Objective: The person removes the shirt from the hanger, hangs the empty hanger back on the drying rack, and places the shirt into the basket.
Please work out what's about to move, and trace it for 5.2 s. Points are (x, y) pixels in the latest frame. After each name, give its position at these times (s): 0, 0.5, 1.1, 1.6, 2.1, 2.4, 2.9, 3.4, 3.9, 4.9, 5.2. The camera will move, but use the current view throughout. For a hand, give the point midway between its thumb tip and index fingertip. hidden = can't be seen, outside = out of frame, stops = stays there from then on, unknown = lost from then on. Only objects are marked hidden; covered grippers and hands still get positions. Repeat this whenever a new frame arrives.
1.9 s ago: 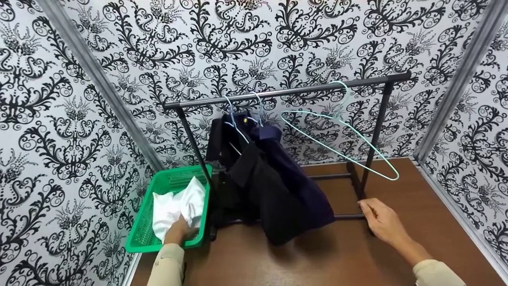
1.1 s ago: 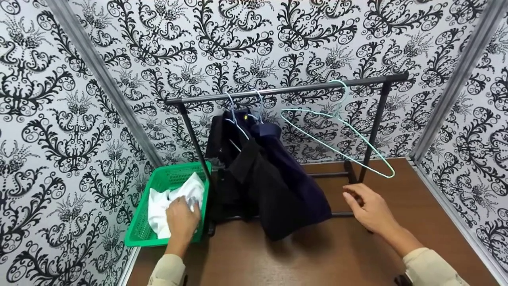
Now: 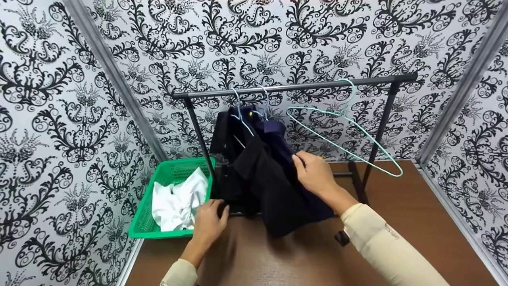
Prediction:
navy blue shirt: (294, 170) (295, 168) (305, 157) (315, 163) (316, 160) (315, 160) (317, 171) (324, 179) (320, 180) (317, 189) (316, 189)
light blue wire hanger: (267, 120) (269, 119) (290, 107) (307, 120) (309, 116) (306, 115) (307, 128) (307, 136) (311, 135) (292, 153) (289, 153)
left hand: (227, 206) (232, 205) (240, 207) (244, 205) (246, 208) (249, 207) (261, 192) (307, 158) (289, 149) (289, 155) (289, 156)
right hand: (298, 162) (306, 158) (329, 150) (348, 161) (350, 159) (349, 160) (354, 168) (353, 174) (356, 175) (345, 178) (342, 175)

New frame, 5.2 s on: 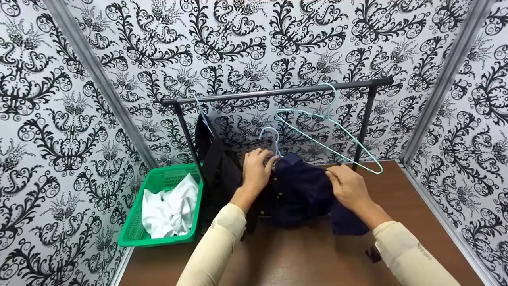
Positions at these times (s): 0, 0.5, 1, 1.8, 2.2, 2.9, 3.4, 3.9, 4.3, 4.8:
light blue wire hanger: (278, 156) (279, 157) (280, 158) (278, 162) (279, 163) (282, 161) (277, 161) (272, 162) (269, 162) (267, 162)
left hand: (277, 158) (280, 156) (281, 157) (282, 158) (282, 159) (285, 158) (281, 154) (275, 157) (268, 156) (265, 156)
right hand: (328, 176) (314, 164) (296, 160) (295, 164) (299, 168) (294, 166) (294, 163) (305, 169) (313, 171) (317, 171)

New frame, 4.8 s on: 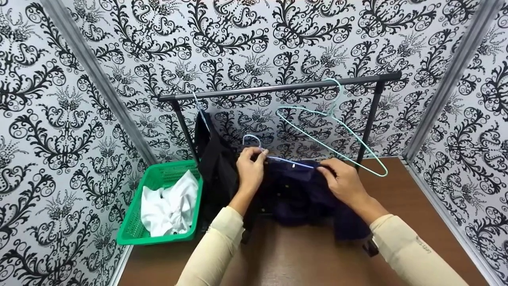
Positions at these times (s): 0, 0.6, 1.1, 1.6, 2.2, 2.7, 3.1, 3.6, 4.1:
left hand: (267, 154) (263, 152) (259, 153) (258, 156) (257, 151) (255, 150) (253, 150) stops
right hand: (320, 169) (321, 167) (320, 166) (320, 165) (327, 174) (332, 172) stops

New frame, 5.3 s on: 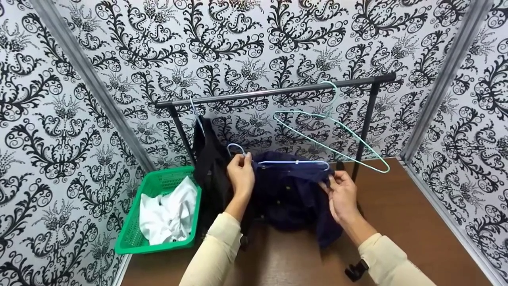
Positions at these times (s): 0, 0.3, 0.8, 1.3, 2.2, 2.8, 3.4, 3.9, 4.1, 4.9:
navy blue shirt: (295, 193) (295, 194) (295, 194) (298, 197) (298, 202) (297, 209) (296, 208) (297, 208) (297, 208) (301, 209)
light blue wire hanger: (261, 166) (261, 166) (261, 166) (263, 168) (268, 172) (277, 175) (285, 174) (290, 174) (292, 175) (298, 177)
left hand: (251, 159) (251, 159) (252, 159) (255, 159) (262, 159) (274, 158) (285, 160) (290, 163) (292, 165) (282, 166)
right hand: (330, 178) (329, 178) (329, 179) (328, 182) (319, 182) (298, 178) (300, 175) (307, 175) (309, 176) (317, 176)

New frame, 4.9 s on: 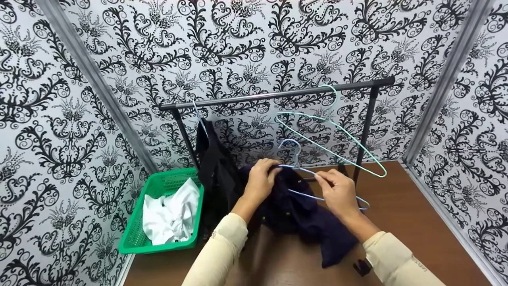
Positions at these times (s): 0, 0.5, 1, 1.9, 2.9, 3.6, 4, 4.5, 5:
light blue wire hanger: (298, 179) (306, 178) (310, 179) (317, 177) (320, 178) (326, 178) (330, 178) (323, 164) (296, 140)
left hand: (283, 168) (280, 168) (276, 169) (272, 168) (269, 169) (268, 169) (263, 169) (261, 173) (264, 178)
right hand: (317, 178) (324, 177) (329, 177) (336, 174) (339, 175) (346, 175) (352, 176) (342, 168) (314, 141)

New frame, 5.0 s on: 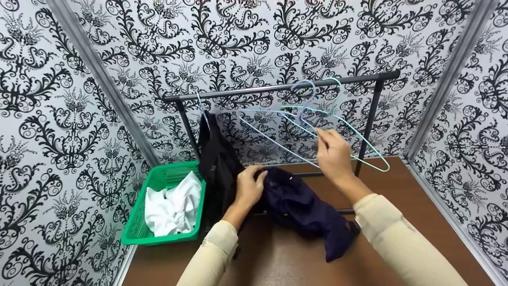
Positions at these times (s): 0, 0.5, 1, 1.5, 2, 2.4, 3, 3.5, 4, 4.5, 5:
navy blue shirt: (302, 208) (303, 209) (304, 209) (304, 210) (304, 211) (305, 210) (308, 212) (309, 215) (305, 217) (295, 220) (297, 214)
light blue wire hanger: (300, 133) (287, 120) (286, 124) (283, 127) (280, 129) (281, 129) stops
left hand: (267, 171) (268, 174) (269, 175) (270, 178) (271, 180) (277, 182) (292, 194) (287, 205) (285, 209) (282, 205) (283, 197)
right hand: (318, 134) (303, 119) (300, 124) (296, 131) (298, 134) (311, 139) (315, 152) (318, 159) (321, 164) (325, 170) (328, 175)

